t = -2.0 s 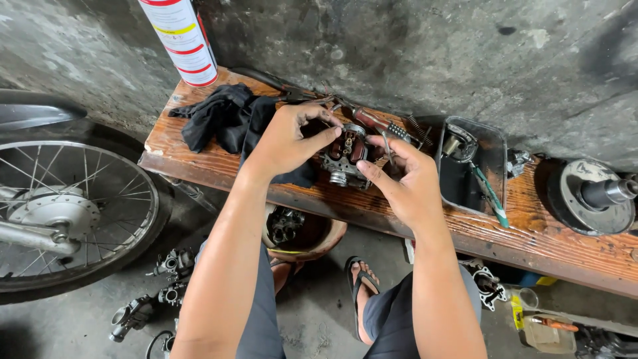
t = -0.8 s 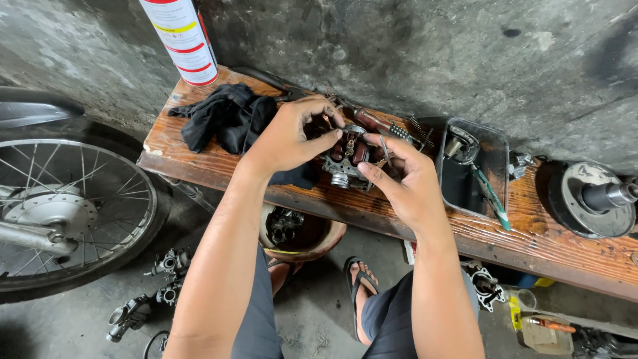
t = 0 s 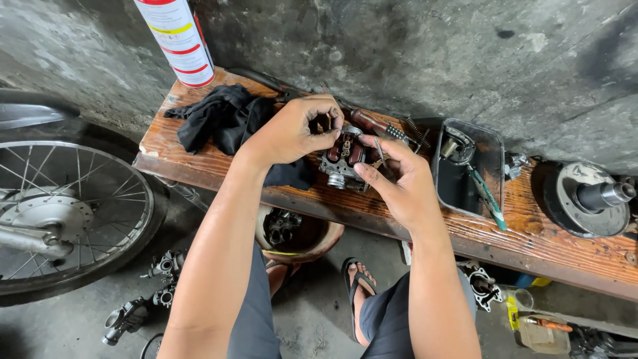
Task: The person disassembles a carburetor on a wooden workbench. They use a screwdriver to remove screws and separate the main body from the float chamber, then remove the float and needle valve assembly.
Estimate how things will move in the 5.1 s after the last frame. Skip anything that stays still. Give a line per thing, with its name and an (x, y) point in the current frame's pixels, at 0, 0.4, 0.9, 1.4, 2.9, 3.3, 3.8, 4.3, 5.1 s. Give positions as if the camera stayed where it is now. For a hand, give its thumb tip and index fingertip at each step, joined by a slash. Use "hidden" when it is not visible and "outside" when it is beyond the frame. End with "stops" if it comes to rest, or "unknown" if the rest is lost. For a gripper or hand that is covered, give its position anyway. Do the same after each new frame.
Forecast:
metal carburetor body: (344, 164) (343, 164) (344, 163) (347, 163) (369, 163) (369, 163) (369, 163) (352, 165) (343, 166)
gray-handled screwdriver: (385, 163) (384, 163) (385, 162) (388, 158) (494, 178) (494, 175) (469, 155) (398, 146) (382, 156)
thin metal float pin: hidden (341, 132) (347, 134) (329, 114) hidden hidden hidden hidden hidden
left hand: (339, 134)/(336, 132) (336, 131)/(335, 130) (335, 133)/(341, 131) (317, 120)/(320, 118) (401, 143)/(396, 160) (393, 144)/(392, 155) (370, 105)/(378, 99) (337, 167)/(349, 124) (345, 162)/(351, 127)
right hand: (356, 163)/(363, 136) (355, 163)/(362, 136) (355, 164)/(363, 136) (356, 162)/(367, 137) (472, 166)/(467, 156) (473, 163)/(473, 152) (477, 150)/(475, 141) (387, 154)/(386, 143) (355, 163)/(364, 143)

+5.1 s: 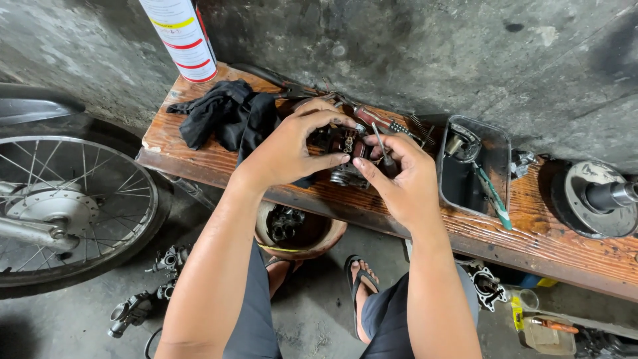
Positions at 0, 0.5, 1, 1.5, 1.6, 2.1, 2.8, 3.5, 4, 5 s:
metal carburetor body: (345, 163) (346, 164) (347, 161) (347, 160) (346, 160) (349, 163) (350, 149) stops
gray-handled screwdriver: (385, 153) (384, 152) (384, 151) (385, 151) (384, 152) (382, 149) (388, 145) (419, 157) (469, 177) (492, 188)
reddish-brown carburetor float: (350, 147) (350, 147) (350, 147) (350, 147) (350, 147) (356, 145) (356, 134) (383, 143) (426, 163) (447, 166)
left hand: (347, 159)/(354, 123) (347, 155)/(356, 122) (351, 123)/(354, 122) (352, 118)/(353, 123) (353, 118)/(354, 128) (355, 130)/(359, 122) (350, 151)/(352, 113) (378, 162)/(379, 124) (402, 175)/(416, 122) (440, 161)/(439, 143)
right hand: (357, 159)/(367, 140) (353, 161)/(366, 140) (357, 157)/(367, 137) (352, 159)/(367, 138) (355, 157)/(366, 139) (359, 151)/(367, 136) (365, 147)/(374, 131) (383, 159)/(398, 135) (427, 173)/(443, 155) (448, 176)/(464, 158)

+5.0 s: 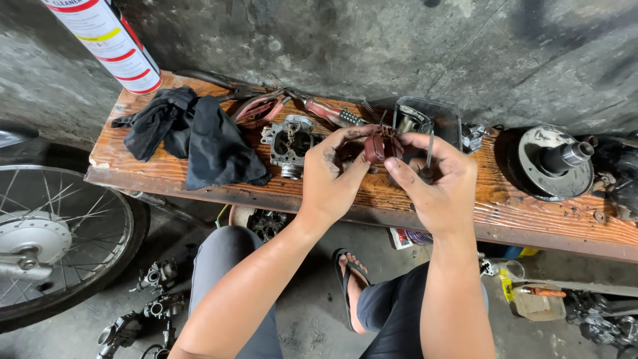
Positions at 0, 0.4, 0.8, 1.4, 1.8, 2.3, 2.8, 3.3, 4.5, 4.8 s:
gray-handled screwdriver: (429, 163) (427, 160) (452, 144) (448, 151) (418, 155) (405, 133) (374, 109) (318, 103) (318, 96) (318, 96)
reddish-brown carburetor float: (383, 147) (381, 145) (410, 138) (406, 143) (378, 148) (358, 135) (298, 85) (266, 84) (376, 142) (377, 137)
left hand: (374, 142)/(374, 125) (371, 142)/(373, 134) (372, 149)/(374, 143) (339, 157)/(350, 163) (352, 162)/(364, 123) (355, 155)/(360, 128) (308, 104)/(295, 77) (277, 103)/(263, 75) (369, 161)/(379, 127) (377, 156)/(383, 122)
right hand: (386, 157)/(400, 137) (386, 154)/(400, 137) (410, 137)/(426, 124) (413, 142)/(426, 136) (386, 146)/(396, 141) (383, 134)/(385, 118) (379, 104)/(377, 105) (326, 103)/(335, 106) (381, 155)/(385, 126) (465, 130)/(464, 111)

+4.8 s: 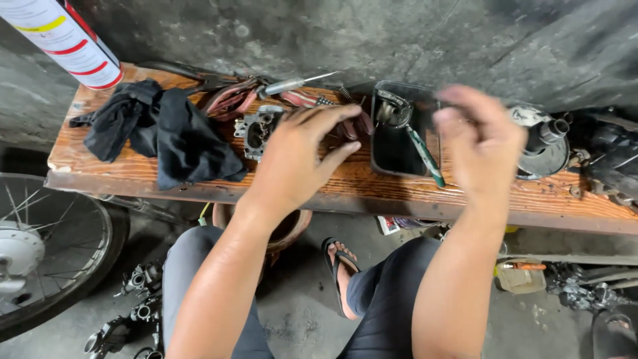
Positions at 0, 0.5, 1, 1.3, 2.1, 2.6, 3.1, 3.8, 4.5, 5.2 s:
reddish-brown carburetor float: (354, 125) (393, 117) (416, 118) (420, 115) (340, 125) (346, 126) (417, 100) (415, 112) (351, 144) (374, 132)
metal float bowl: (456, 118) (456, 118) (470, 113) (488, 109) (350, 125) (353, 129) (412, 108) (409, 116) (348, 140) (370, 128)
left hand: (355, 145)/(359, 109) (389, 137)/(389, 115) (414, 137)/(410, 117) (418, 135)/(415, 117) (335, 144)/(342, 98) (340, 135)/(344, 89) (336, 162)/(351, 143) (321, 162)/(336, 156) (341, 119)/(340, 116) (354, 118)/(351, 84)
right hand: (444, 114)/(442, 94) (446, 132)/(465, 106) (454, 116)/(481, 99) (479, 118)/(512, 95) (345, 154)/(357, 99) (347, 160)/(357, 97) (404, 132)/(429, 87) (403, 141)/(419, 105) (352, 169)/(358, 110) (366, 157)/(381, 99)

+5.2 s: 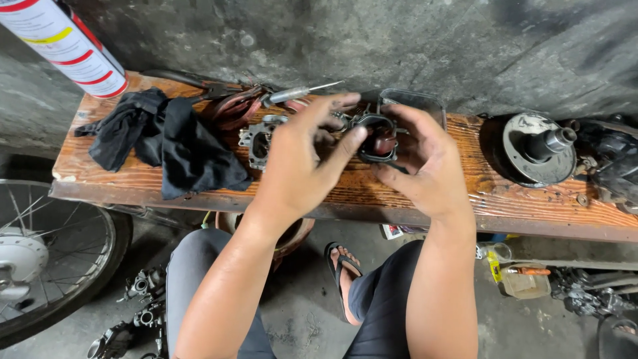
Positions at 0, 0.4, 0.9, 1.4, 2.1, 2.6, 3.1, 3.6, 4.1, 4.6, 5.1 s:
metal carburetor body: (259, 143) (259, 143) (259, 143) (259, 143) (259, 143) (259, 143) (276, 147) (279, 145) (281, 143) (290, 141) (296, 123)
gray-handled screwdriver: (297, 93) (297, 93) (297, 93) (297, 93) (297, 93) (297, 93) (332, 80) (347, 113) (333, 124) (343, 124) (338, 121)
reddish-brown carburetor float: (381, 143) (459, 117) (470, 116) (461, 114) stops
metal float bowl: (376, 138) (455, 120) (468, 119) (463, 118) stops
left hand: (361, 131)/(358, 96) (432, 148)/(440, 112) (450, 137)/(449, 110) (435, 132)/(431, 106) (309, 106)/(314, 85) (293, 184)/(273, 108) (288, 175)/(277, 105) (291, 179)/(275, 113) (292, 173)/(275, 111) (301, 167)/(282, 107) (285, 143)/(295, 110)
right hand: (372, 167)/(387, 109) (443, 143)/(473, 102) (455, 131)/(493, 110) (450, 128)/(485, 114) (493, 117)/(511, 90) (306, 114)/(312, 84) (321, 86)/(327, 54) (340, 110)/(345, 87) (325, 135)/(323, 108) (348, 129)/(343, 113) (341, 128)/(332, 108)

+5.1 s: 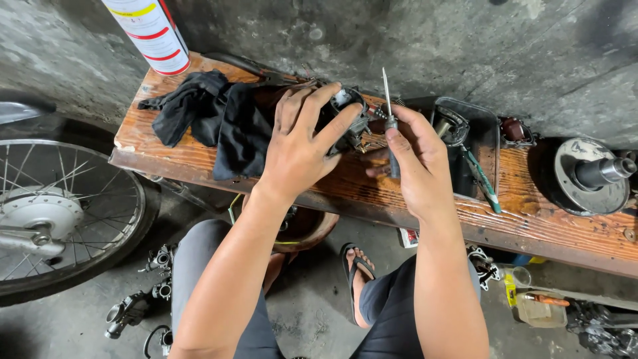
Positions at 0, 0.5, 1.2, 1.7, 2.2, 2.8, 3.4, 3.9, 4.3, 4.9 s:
metal carburetor body: (349, 120) (347, 126) (348, 123) (335, 127) (324, 125) (316, 128) (322, 129) (324, 134) stops
gray-handled screwdriver: (391, 122) (403, 126) (398, 134) (385, 140) (375, 133) (394, 163) (383, 179) stops
left hand: (336, 138)/(359, 106) (356, 154)/(343, 93) (371, 160)/(335, 69) (350, 153)/(340, 91) (338, 148)/(336, 95) (324, 148)/(319, 112) (333, 154)/(320, 126) stops
right hand: (399, 129)/(392, 108) (360, 145)/(372, 125) (374, 131)/(381, 134) (359, 138)/(367, 135) (355, 143)/(361, 137) (399, 173)/(389, 158) (388, 190)/(378, 173) stops

